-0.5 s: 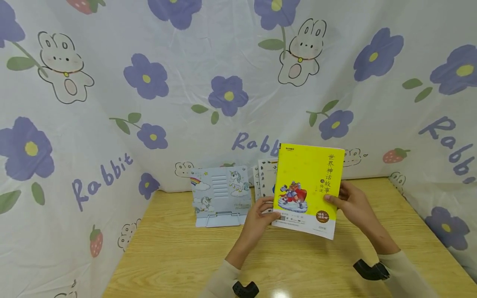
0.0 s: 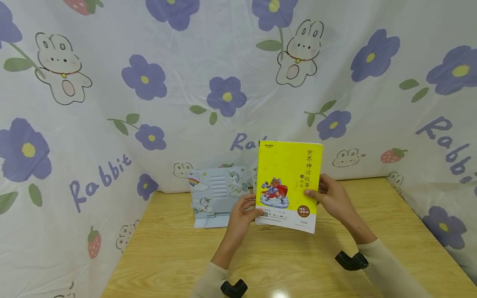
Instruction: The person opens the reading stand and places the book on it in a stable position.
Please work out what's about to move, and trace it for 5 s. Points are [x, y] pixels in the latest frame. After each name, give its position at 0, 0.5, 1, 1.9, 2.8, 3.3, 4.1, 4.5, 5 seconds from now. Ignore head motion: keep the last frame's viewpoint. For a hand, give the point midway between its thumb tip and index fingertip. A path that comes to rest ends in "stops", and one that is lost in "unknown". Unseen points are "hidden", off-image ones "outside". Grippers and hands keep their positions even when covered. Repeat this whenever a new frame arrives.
yellow paperback book: [288, 186] [267, 180] [249, 173] [220, 165] [214, 172] [211, 172] [212, 177] [215, 179] [216, 182]
left hand: [253, 201] [237, 191] [221, 186] [195, 178] [192, 184] [190, 185] [190, 188] [192, 188] [192, 191]
right hand: [299, 184] [280, 181] [263, 175] [235, 167] [229, 173] [226, 168] [231, 186] stops

